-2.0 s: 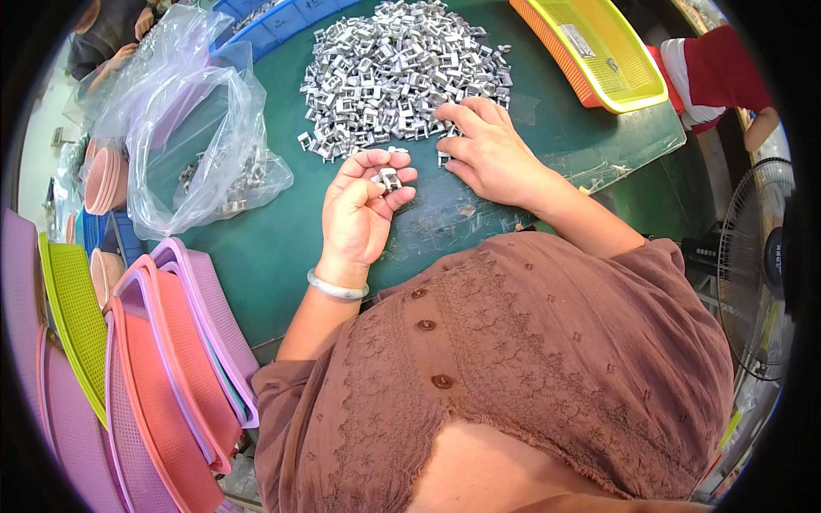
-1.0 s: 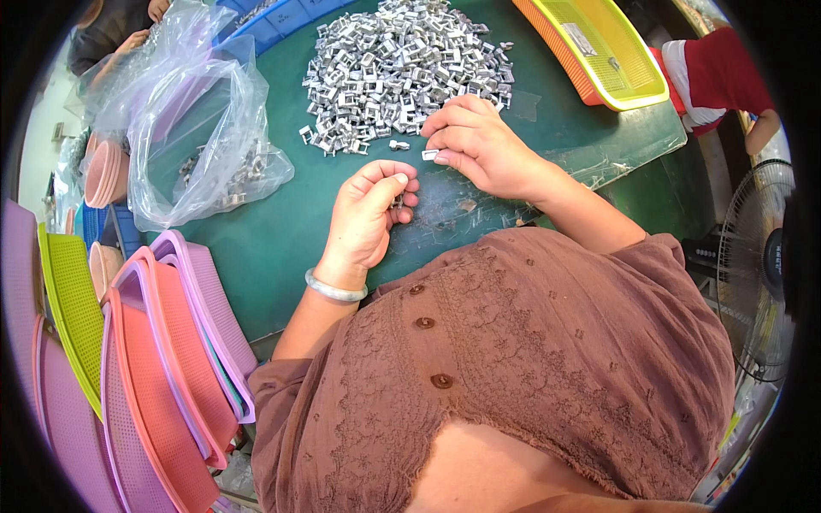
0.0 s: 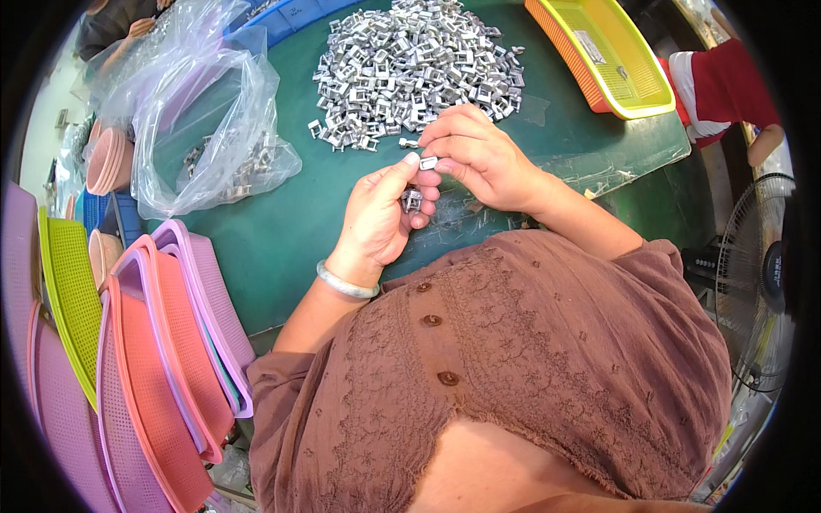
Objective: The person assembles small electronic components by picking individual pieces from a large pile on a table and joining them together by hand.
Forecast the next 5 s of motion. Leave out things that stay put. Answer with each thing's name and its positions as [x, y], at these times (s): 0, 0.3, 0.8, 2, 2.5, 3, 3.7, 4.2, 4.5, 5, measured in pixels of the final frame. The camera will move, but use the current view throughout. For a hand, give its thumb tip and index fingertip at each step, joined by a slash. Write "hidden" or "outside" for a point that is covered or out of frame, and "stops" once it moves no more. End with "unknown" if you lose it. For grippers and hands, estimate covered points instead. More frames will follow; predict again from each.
first handful of small metal clips: [410, 200] [411, 197] hidden hidden [411, 200] [393, 183] [392, 193] [405, 194] [392, 178] [374, 194]
small silver metal clip: hidden hidden hidden hidden hidden hidden [420, 146] [415, 154] [411, 161] hidden
left hand: [408, 155]/[429, 178] [415, 157]/[429, 173] [412, 167]/[418, 159] [415, 167]/[416, 161] [413, 159]/[428, 174] [419, 175]/[419, 167] [392, 170]/[406, 164] [411, 165]/[417, 155] [409, 171]/[411, 153] [361, 179]/[376, 163]
right hand: [439, 167]/[434, 154] [446, 163]/[431, 150] [460, 137]/[451, 124] [443, 159]/[438, 144] [445, 166]/[440, 155] [452, 141]/[443, 125] [433, 149]/[432, 137] [436, 157]/[433, 145] [445, 144]/[438, 126] [416, 150]/[412, 138]

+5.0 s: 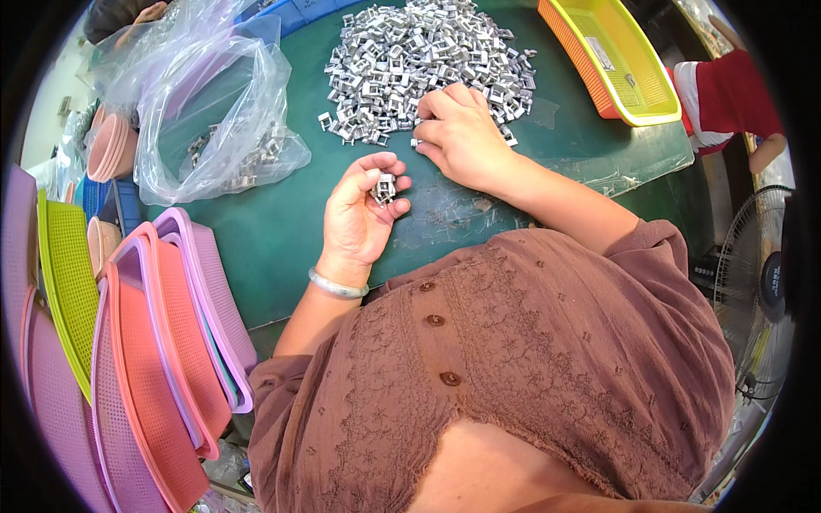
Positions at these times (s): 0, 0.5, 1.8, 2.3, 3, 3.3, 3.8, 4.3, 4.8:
first handful of small metal clips: [384, 189] [405, 194] [397, 183] [397, 190] [407, 196] [405, 194] [396, 194] [409, 199] [412, 195]
small silver metal clip: hidden [416, 134] [415, 136] [421, 145] [421, 154] [419, 162] hidden hidden hidden
small silver metal clip: hidden hidden hidden hidden [437, 124] [437, 124] [436, 138] [430, 145] [427, 151]
left hand: [371, 173]/[386, 158] [399, 159]/[419, 163] [387, 170]/[403, 151] [397, 163]/[409, 157] [416, 163]/[419, 157] [413, 170]/[419, 153] [394, 164]/[403, 154] [419, 165]/[424, 155] [417, 160]/[421, 151]
right hand: [427, 147]/[423, 135] [439, 157]/[428, 146] [428, 145]/[429, 131] [437, 152]/[420, 116] [446, 159]/[431, 114] [457, 144]/[446, 120] [451, 143]/[444, 134] [438, 143]/[430, 146] [448, 148]/[431, 139]

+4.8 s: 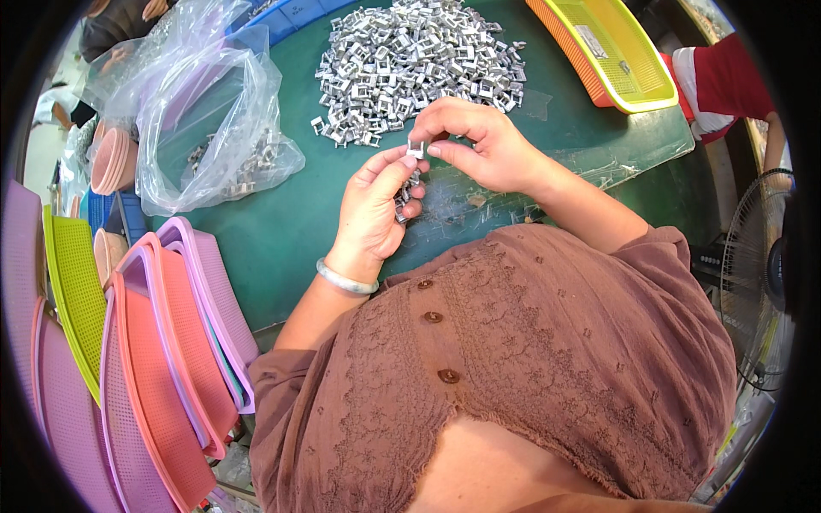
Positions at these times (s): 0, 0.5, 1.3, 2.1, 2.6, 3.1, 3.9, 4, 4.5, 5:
first handful of small metal clips: [405, 194] [377, 185] hidden hidden hidden hidden hidden hidden hidden hidden
small silver metal clip: [416, 150] [377, 148] hidden hidden hidden hidden hidden hidden hidden hidden
small silver metal clip: hidden hidden hidden [424, 92] [423, 117] [413, 134] hidden hidden hidden hidden
small silver metal clip: hidden hidden hidden hidden hidden hidden [417, 109] [411, 113] [413, 125] [397, 130]
left hand: [408, 159]/[412, 150] [375, 157]/[380, 137] [250, 102]/[245, 85] [396, 114]/[402, 102] [428, 130]/[422, 107] [415, 139]/[399, 104] [399, 135]/[398, 119] [407, 134]/[401, 112] [412, 136]/[407, 118] [394, 143]/[386, 114]
right hand: [438, 145]/[420, 137] [451, 121]/[438, 107] [450, 54]/[437, 41] [434, 93]/[438, 87] [435, 119]/[433, 108] [448, 96]/[441, 85] [430, 111]/[426, 104] [426, 114]/[423, 105] [432, 131]/[422, 117] [427, 140]/[421, 125]

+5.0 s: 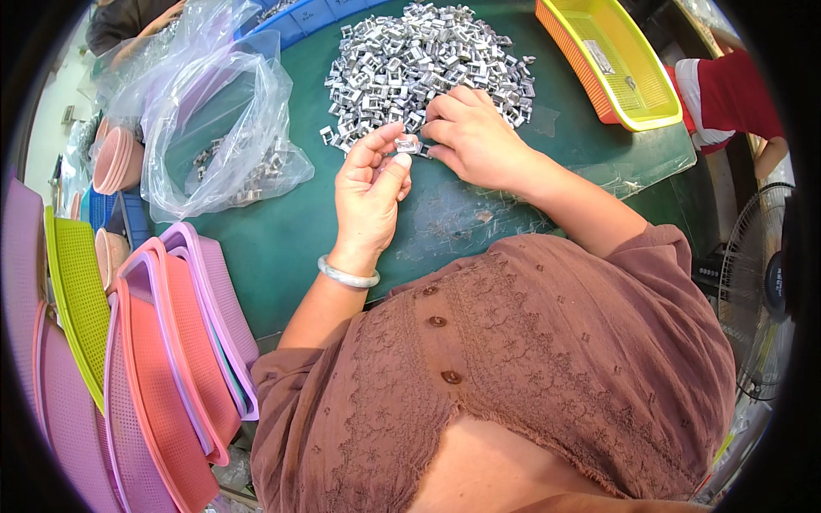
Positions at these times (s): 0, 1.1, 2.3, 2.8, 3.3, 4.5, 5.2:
small silver metal clip: hidden hidden [433, 93] [431, 133] [423, 135] hidden hidden
left hand: [404, 157]/[397, 127] [412, 145]/[433, 166] [400, 148]/[415, 145] [411, 134]/[426, 140] [416, 143]/[419, 135] [405, 151]/[417, 135] [405, 149]/[418, 143]
right hand: [436, 154]/[431, 139] [450, 157]/[442, 140] [446, 101]/[444, 93] [446, 128]/[436, 116] [464, 98]/[456, 84] [447, 121]/[436, 107] [449, 131]/[438, 117]

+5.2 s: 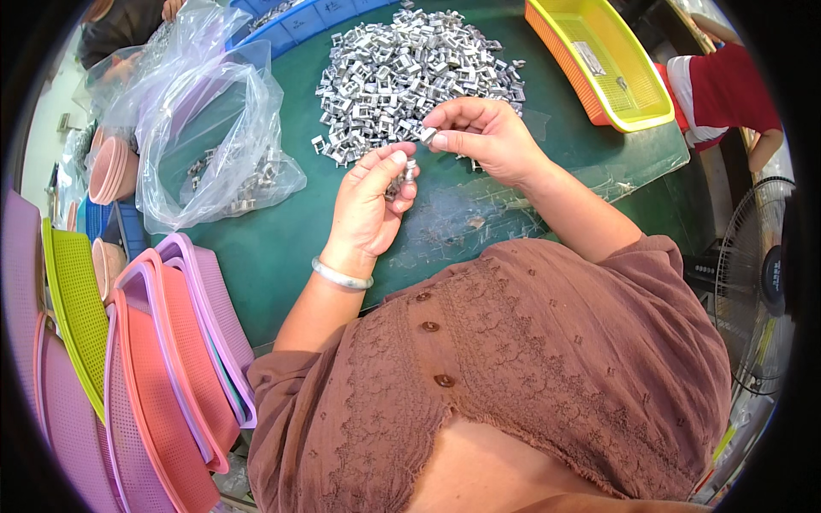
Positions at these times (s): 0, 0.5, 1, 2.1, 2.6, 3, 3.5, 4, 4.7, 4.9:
second handful of small metal clips: [399, 180] [396, 177] [384, 179] [382, 178] [385, 178] [409, 191] [405, 183] [399, 186] [409, 180] [412, 179]
small silver metal clip: [427, 135] [426, 133] [424, 146] [424, 150] [424, 145] [420, 161] hidden hidden hidden hidden
small silver metal clip: hidden hidden hidden hidden hidden hidden hidden [435, 95] [419, 146] [418, 146]
left hand: [395, 158]/[409, 150] [390, 153]/[399, 147] [378, 147]/[395, 145] [374, 148]/[398, 143] [373, 151]/[396, 153] [402, 157]/[421, 163] [394, 165]/[405, 154] [397, 163]/[408, 154] [411, 151]/[413, 145] [411, 154]/[414, 143]
right hand: [438, 138]/[427, 125] [438, 126]/[430, 127] [433, 134]/[428, 142] [430, 137]/[429, 147] [435, 145]/[428, 140] [436, 162]/[430, 150] [460, 91]/[458, 78] [449, 98]/[446, 88] [446, 139]/[436, 107] [452, 128]/[443, 106]

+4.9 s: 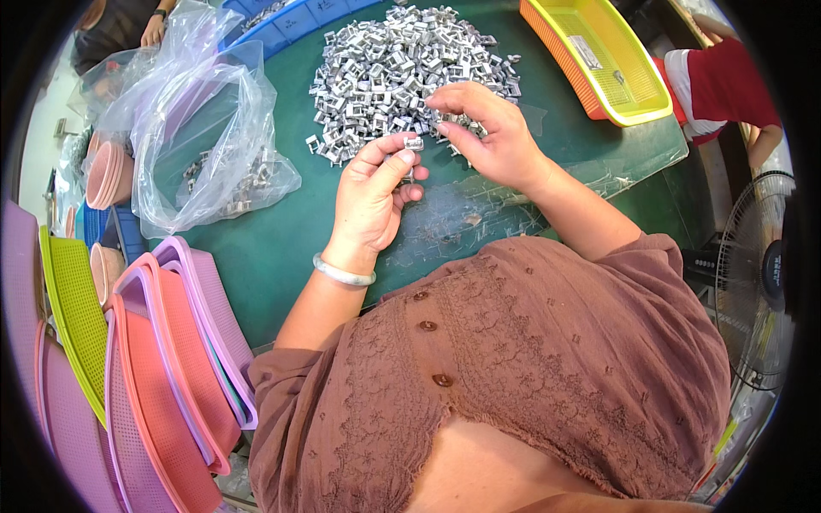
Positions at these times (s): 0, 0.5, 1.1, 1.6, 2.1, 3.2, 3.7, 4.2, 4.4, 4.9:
second handful of small metal clips: [407, 177] [393, 172] [400, 177] [411, 188] [408, 186] [372, 181] hidden hidden hidden hidden
small silver metal clip: hidden hidden [428, 110] [437, 134] [428, 144] hidden hidden hidden hidden hidden
small silver metal clip: hidden hidden hidden hidden hidden [437, 125] [430, 111] [407, 144] [402, 149] [396, 155]
left hand: [405, 152]/[409, 141] [382, 152]/[398, 140] [393, 144]/[411, 146] [403, 144]/[432, 158] [410, 150]/[423, 150] [368, 144]/[375, 133] [213, 128]/[206, 123] [402, 159]/[396, 130] [409, 164]/[401, 133] [392, 160]/[390, 135]
right hand: [447, 125]/[437, 103] [443, 99]/[441, 89] [446, 109]/[432, 103] [454, 126]/[441, 127] [444, 140]/[418, 114] [448, 138]/[441, 127] [441, 118]/[427, 112] [415, 144]/[404, 142] [413, 148]/[404, 148] [404, 160]/[389, 156]

